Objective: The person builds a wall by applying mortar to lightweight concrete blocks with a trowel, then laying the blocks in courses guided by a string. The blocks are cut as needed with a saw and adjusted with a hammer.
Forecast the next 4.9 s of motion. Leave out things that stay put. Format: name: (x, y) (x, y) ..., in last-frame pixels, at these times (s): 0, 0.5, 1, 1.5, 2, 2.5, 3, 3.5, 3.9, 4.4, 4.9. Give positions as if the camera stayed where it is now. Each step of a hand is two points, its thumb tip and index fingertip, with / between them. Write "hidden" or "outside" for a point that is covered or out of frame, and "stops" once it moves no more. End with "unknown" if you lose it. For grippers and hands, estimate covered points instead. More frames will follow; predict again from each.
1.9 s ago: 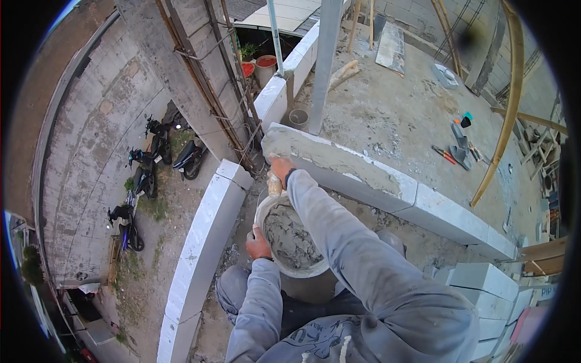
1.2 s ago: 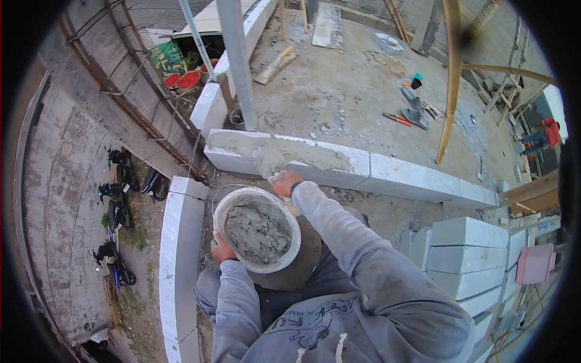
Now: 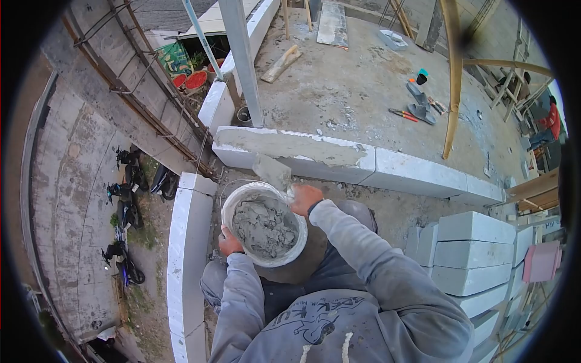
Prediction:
wooden-handled trowel: (277, 176) (265, 173) (322, 180) (350, 179) (279, 240) stops
left hand: (223, 224)/(226, 232) (224, 226)/(224, 231) (225, 225)/(225, 232) (224, 224)/(223, 231) (223, 226)/(226, 230) (215, 195)/(200, 192) (241, 117)/(238, 115) (243, 121)/(241, 127) (264, 136)/(261, 132) (237, 121)/(238, 120) (231, 115)/(232, 116)
right hand: (288, 201)/(296, 192) (288, 183)/(294, 185) (345, 192)/(348, 194) (371, 196)/(375, 194) (281, 213)/(290, 209) (269, 123)/(274, 122) (264, 104)/(261, 105) (268, 112)/(270, 114) (272, 112)/(272, 113) (255, 98)/(256, 96) (275, 117)/(278, 115)

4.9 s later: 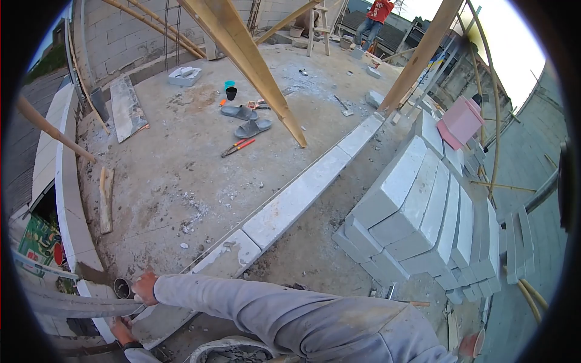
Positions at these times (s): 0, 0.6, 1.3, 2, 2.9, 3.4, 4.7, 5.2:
white guide string: (259, 207) (245, 212) (256, 195) (197, 245) (198, 246) (198, 242) (196, 252) (184, 261)
left hand: (115, 312)/(117, 311) (102, 318)/(106, 315) (95, 319)/(96, 314) (88, 320)/(91, 315) (83, 307)/(84, 303) (83, 306)/(88, 305) (94, 316)/(92, 309) (92, 314)/(92, 308)
right hand: (142, 299)/(141, 291) (142, 307)/(136, 302) (128, 306)/(123, 300) (115, 304)/(117, 302) (106, 298)/(106, 295) (92, 283)/(81, 272) (138, 299)/(134, 290) (142, 320)/(135, 311)

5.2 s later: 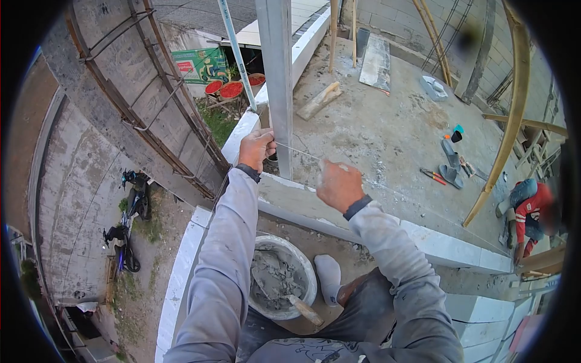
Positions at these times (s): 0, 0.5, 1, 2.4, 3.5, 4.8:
white guide string: (395, 191) (392, 190) (398, 192) (429, 210) (429, 211) (433, 212)
left hand: (272, 134)/(275, 132) (276, 148)/(271, 132) (278, 163)/(267, 149) (265, 132)/(274, 128) (264, 131)/(264, 126) (263, 132)/(280, 132)
right hand: (324, 181)/(325, 172) (270, 182)/(275, 179) (246, 173)/(244, 169) (288, 151)/(297, 137) stops

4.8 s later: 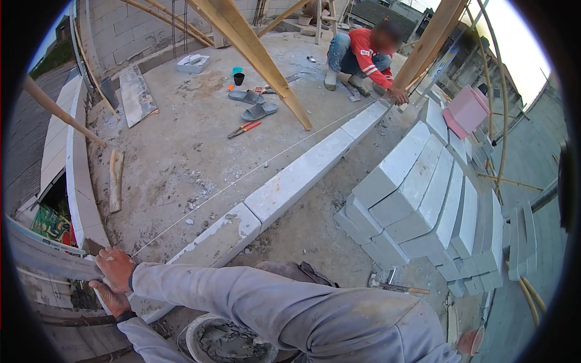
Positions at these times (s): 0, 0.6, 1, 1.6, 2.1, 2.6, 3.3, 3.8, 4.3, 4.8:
white guide string: (254, 169) (254, 167) (253, 152) (241, 157) (241, 154) (238, 156) (242, 155) (212, 182) (219, 191) (247, 170)
left hand: (90, 285)/(100, 264) (90, 284)/(102, 263) (91, 286)/(96, 267) (94, 281)/(91, 274) (103, 268)/(95, 267) (103, 265)/(99, 269) (102, 263)/(100, 269) (105, 265)/(100, 269) (116, 275)/(109, 264) (110, 265)/(106, 270)
right hand: (111, 280)/(102, 259) (110, 280)/(100, 258) (120, 282)/(102, 255) (294, 197)/(301, 174) (391, 152)/(400, 140) (395, 167)/(403, 165) (395, 167)/(403, 165) (392, 167)/(397, 166) (393, 171)/(393, 166) (394, 167)/(402, 166)

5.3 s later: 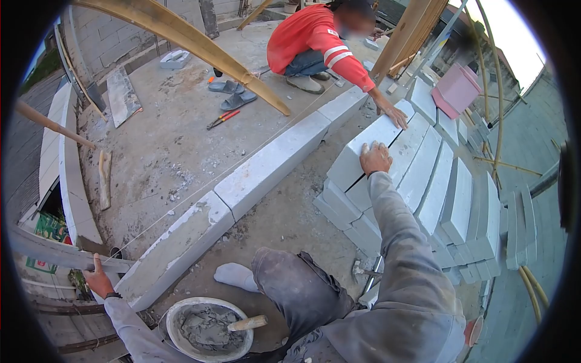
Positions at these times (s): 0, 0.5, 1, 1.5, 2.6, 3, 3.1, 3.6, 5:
white guide string: (222, 172) (167, 226) (129, 254) (129, 254) (128, 255) (137, 251) (137, 252) hidden hidden
left hand: (93, 255)/(88, 262) (93, 253)/(90, 263) (100, 275)/(91, 280) (134, 319)/(128, 319) (96, 276)/(100, 273) (111, 282)/(111, 275) (112, 281)/(115, 276) (138, 311)/(151, 310) (444, 239)/(434, 245)
right hand: (366, 146)/(377, 143) (369, 144)/(380, 143) (367, 141)/(379, 140) (365, 141)/(379, 140) (140, 262)/(133, 246) (147, 241)/(141, 230) (157, 218)/(154, 206) (317, 286)/(322, 283) (466, 222)/(463, 227)

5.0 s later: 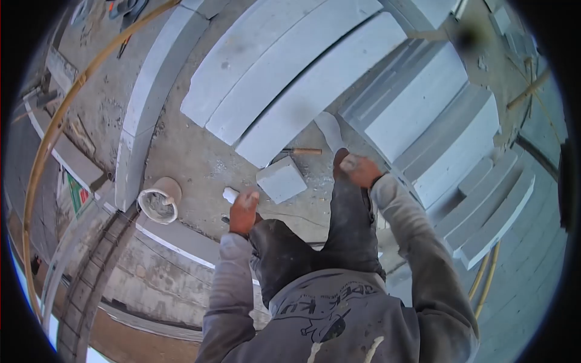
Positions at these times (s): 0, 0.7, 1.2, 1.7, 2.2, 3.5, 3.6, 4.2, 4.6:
claw hammer: (298, 152) (298, 152) (269, 156) (256, 191) (407, 16) (401, 22) (403, 27) (468, 41) (392, 1)
white lightweight concrete block: (320, 86) (320, 86) (320, 86) (320, 86) (323, 80) (337, 85) (341, 89) (304, 85) (233, 51)
left hand: (248, 194)/(246, 189) (247, 244)/(241, 242) (242, 241)/(237, 240) (215, 208)/(221, 208) (229, 154)/(243, 152) (239, 143)/(254, 136) (240, 147)/(255, 141) (168, 194)/(194, 172) (132, 147)/(148, 123)
right hand: (346, 166)/(348, 166) (290, 178)/(293, 170) (275, 167)/(279, 161) (272, 207)/(274, 199) (398, 24)/(403, 26) (406, 36)/(409, 39) (409, 44)/(412, 47) (459, 37)/(453, 40) outside

